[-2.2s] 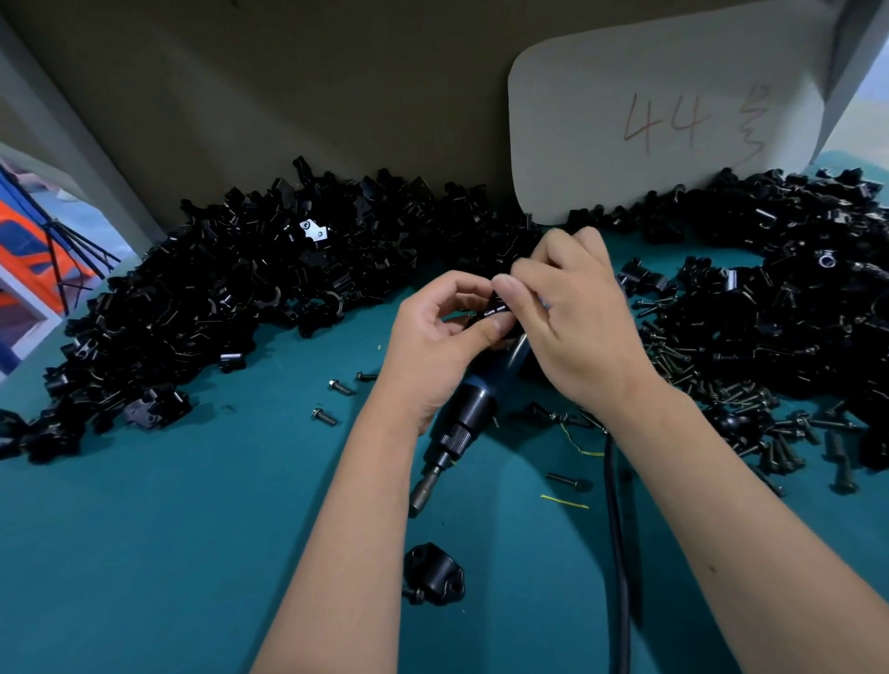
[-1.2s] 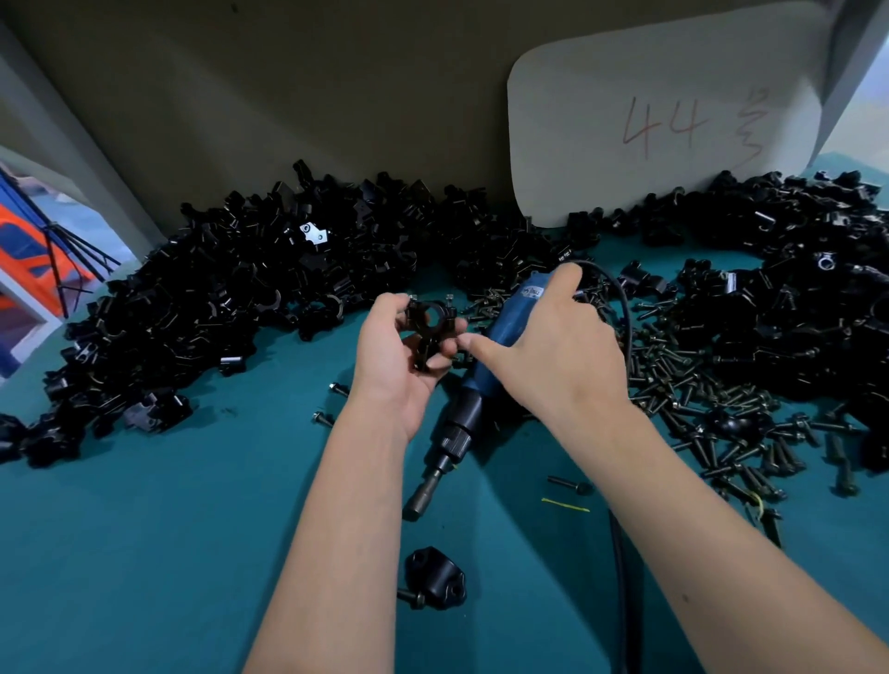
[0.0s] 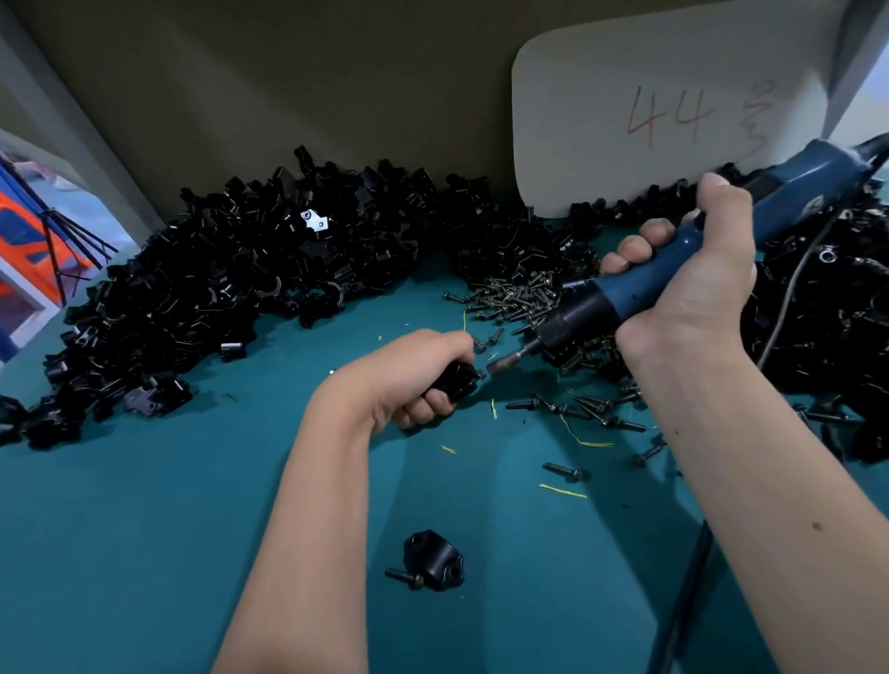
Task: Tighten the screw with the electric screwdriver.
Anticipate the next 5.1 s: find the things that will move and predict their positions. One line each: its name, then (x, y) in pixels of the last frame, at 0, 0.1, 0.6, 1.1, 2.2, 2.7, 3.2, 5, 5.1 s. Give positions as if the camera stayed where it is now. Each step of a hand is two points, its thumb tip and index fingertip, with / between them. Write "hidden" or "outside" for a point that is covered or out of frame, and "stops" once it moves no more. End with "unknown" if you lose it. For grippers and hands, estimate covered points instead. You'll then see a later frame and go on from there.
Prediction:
blue electric screwdriver: (670, 268) (665, 267) (659, 269) (663, 265) (690, 246) (679, 255) hidden (680, 278) (676, 281)
black clamp with screws: (456, 379) (461, 382) (465, 386) (467, 386) (474, 395) (459, 374) hidden (474, 341) (472, 341)
left hand: (467, 360)/(453, 374) (468, 363)/(457, 371) (480, 369)/(472, 373) (478, 366)/(469, 372) (501, 370)/(490, 389) (468, 349)/(461, 362) unknown
right hand: (681, 187)/(681, 221) (678, 185)/(676, 222) (661, 197)/(669, 226) (660, 195)/(670, 224) (722, 154)/(701, 192) (685, 180)/(699, 210) unknown

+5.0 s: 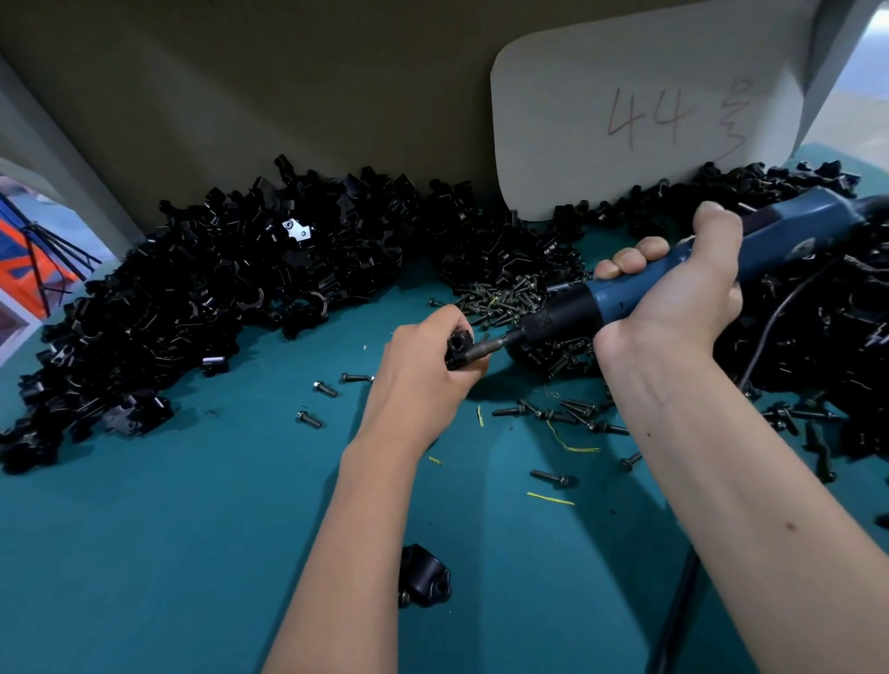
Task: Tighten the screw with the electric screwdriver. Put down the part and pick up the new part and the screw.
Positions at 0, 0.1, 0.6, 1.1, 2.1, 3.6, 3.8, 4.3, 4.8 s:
blue electric screwdriver: (660, 279) (656, 282) (655, 284) (663, 270) (460, 364) (470, 381) stops
black clamp with screws: (458, 347) (457, 348) (453, 345) (459, 342) (423, 310) hidden hidden hidden hidden
black clamp half: hidden hidden hidden hidden hidden hidden hidden (428, 285) (466, 290)
black mating clamp half: hidden hidden hidden hidden hidden hidden hidden (545, 240) (522, 246)
left hand: (480, 353)/(464, 351) (476, 355)/(461, 349) (470, 350)/(458, 342) (479, 353)/(468, 347) (405, 270)/(437, 297) (611, 262)/(608, 259) (491, 254)/(505, 228) (450, 284)/(448, 280) (477, 313)/(458, 281)
right hand: (673, 209)/(676, 239) (676, 215)/(676, 241) (681, 231)/(680, 234) (713, 186)/(673, 233) (457, 324)/(487, 286) (639, 266)/(597, 246) (634, 266)/(602, 260) (539, 257)/(529, 226) (537, 251)/(518, 238)

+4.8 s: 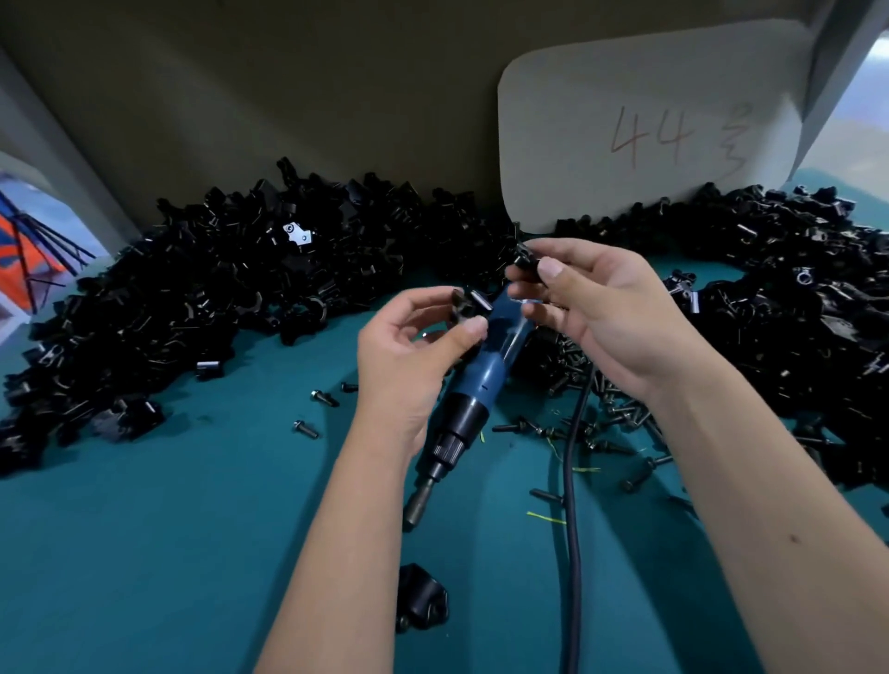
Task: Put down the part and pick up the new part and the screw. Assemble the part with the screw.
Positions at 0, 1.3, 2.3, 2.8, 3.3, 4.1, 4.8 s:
black clamp half: (471, 304) (447, 317) (486, 318) (492, 319) (490, 318) (461, 319) (470, 314)
black mating clamp half: (528, 263) (462, 304) (494, 308) (502, 312) (503, 314) (475, 307) (483, 305)
small metal screw: hidden hidden (504, 295) (510, 292) (491, 290) (461, 287) (469, 289)
left hand: (481, 328)/(463, 296) (457, 298)/(444, 295) (498, 324)/(489, 300) (502, 322)/(493, 301) (502, 328)/(496, 306) (478, 306)/(462, 301) (491, 317)/(484, 297)
right hand: (543, 268)/(524, 254) (504, 404)/(519, 395) (513, 295)/(513, 299) (521, 285)/(518, 293) (507, 270)/(537, 343) (530, 390)/(557, 388) (508, 296)/(515, 297)

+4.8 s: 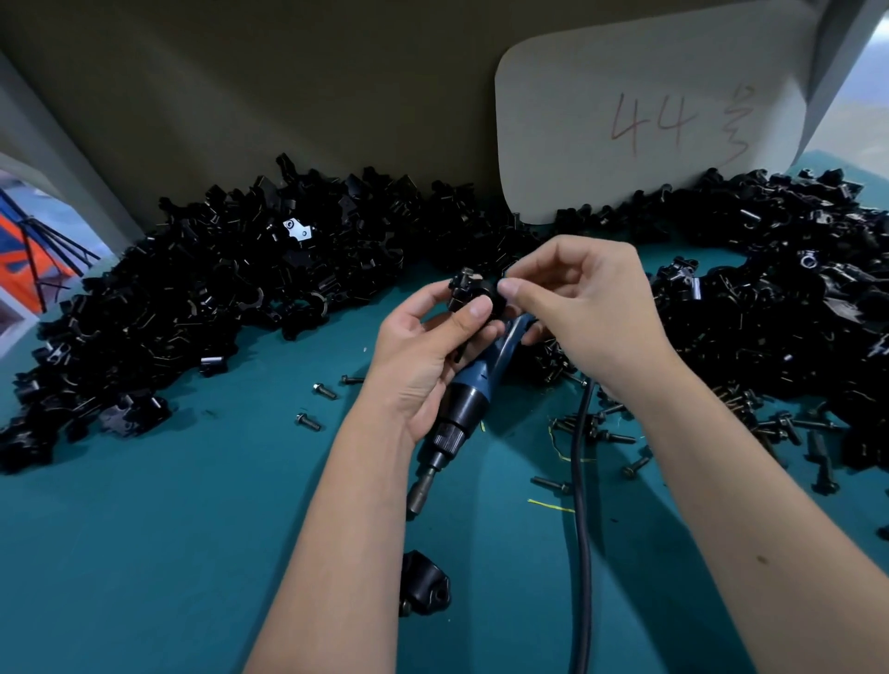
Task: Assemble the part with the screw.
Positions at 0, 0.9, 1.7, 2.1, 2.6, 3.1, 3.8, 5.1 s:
black clamp half: (468, 303) (460, 318) (451, 327) (448, 325) (458, 317) (473, 308) (460, 320) (456, 324)
black mating clamp half: (481, 293) (474, 307) (464, 315) (462, 312) (469, 302) (489, 292) (476, 304) (468, 312)
small metal screw: (467, 278) (448, 274) hidden hidden (455, 278) (461, 273) (459, 278) hidden
small metal screw: (500, 289) (474, 282) (476, 292) (477, 287) (479, 283) (503, 274) (482, 280) (469, 289)
left hand: (489, 305)/(482, 286) (460, 273)/(485, 283) (456, 284)/(485, 294) (449, 263)/(492, 299) (451, 283)/(499, 293) (461, 288)/(474, 282) (456, 278)/(495, 290) (451, 291)/(470, 302)
right hand: (506, 284)/(513, 285) (484, 291)/(478, 288) (478, 279)/(475, 294) (472, 284)/(456, 290) (480, 276)/(505, 292) (506, 264)/(490, 271) (496, 273)/(482, 283) (477, 276)/(516, 318)

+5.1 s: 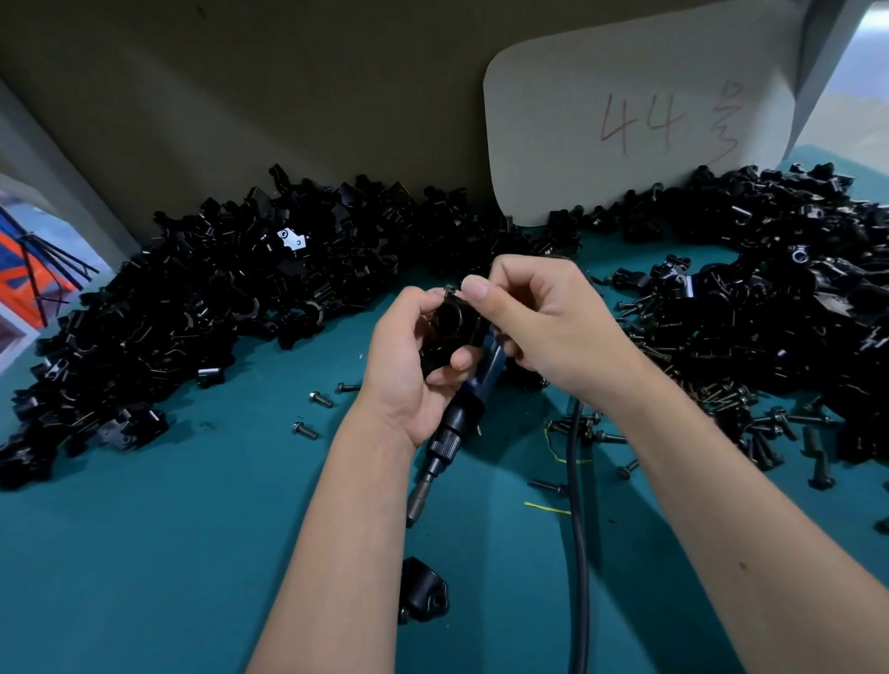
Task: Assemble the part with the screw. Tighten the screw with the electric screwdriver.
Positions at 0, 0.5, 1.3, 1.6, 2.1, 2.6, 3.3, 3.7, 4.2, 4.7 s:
blue electric screwdriver: (474, 391) (474, 391) (474, 391) (474, 391) (474, 391) (474, 391) (474, 391) (474, 391) (458, 381) (552, 285)
black clamp half: (449, 329) (448, 327) (451, 324) (465, 335) (477, 309) (468, 309) (472, 317) (467, 315) (399, 313) (392, 333)
black mating clamp half: (460, 317) (460, 316) (461, 307) (469, 305) (484, 301) (475, 298) (477, 307) (482, 306) (403, 299) (393, 317)
small metal screw: hidden hidden hidden hidden hidden hidden hidden hidden (411, 279) (392, 294)
left hand: (443, 297)/(462, 307) (446, 298)/(459, 310) (445, 302)/(451, 309) (467, 305)/(480, 301) (500, 329)/(480, 295) (491, 328)/(470, 293) (493, 335)/(470, 310) (484, 325)/(477, 302) (396, 297)/(397, 302) (379, 299)/(397, 325)
right hand: (468, 281)/(508, 321) (477, 284)/(523, 329) (469, 275)/(498, 319) (475, 283)/(495, 314) (495, 281)/(513, 315) (488, 285)/(500, 310) (483, 280)/(511, 326) (510, 255)/(539, 332) (437, 354)/(511, 305) (549, 228)/(548, 246)

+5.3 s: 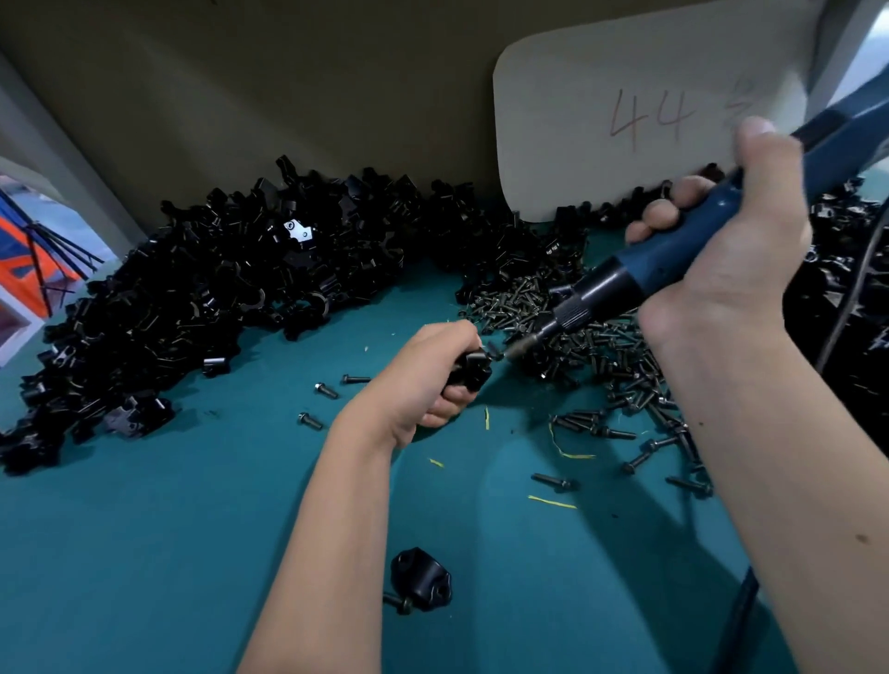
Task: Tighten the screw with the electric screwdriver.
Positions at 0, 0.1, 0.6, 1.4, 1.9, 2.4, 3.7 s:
blue electric screwdriver: (699, 232) (706, 231) (701, 221) (677, 219) (680, 224) (685, 225) (693, 211)
black clamp half: (469, 370) (477, 375) (485, 384) (480, 382) (479, 380) (479, 379) (482, 386)
black mating clamp half: (478, 368) (484, 374) (490, 382) (485, 381) (485, 379) (484, 378) (486, 386)
left hand: (477, 351)/(471, 360) (484, 357)/(478, 361) (495, 361)/(482, 367) (492, 364)/(481, 364) (493, 358)/(479, 365) (488, 356)/(475, 364) (492, 361)/(499, 365)
right hand: (712, 130)/(709, 163) (728, 132)/(719, 167) (688, 155)/(702, 170) (677, 146)/(690, 164) (681, 158)/(692, 172) (680, 163)/(688, 179) (702, 134)/(697, 174)

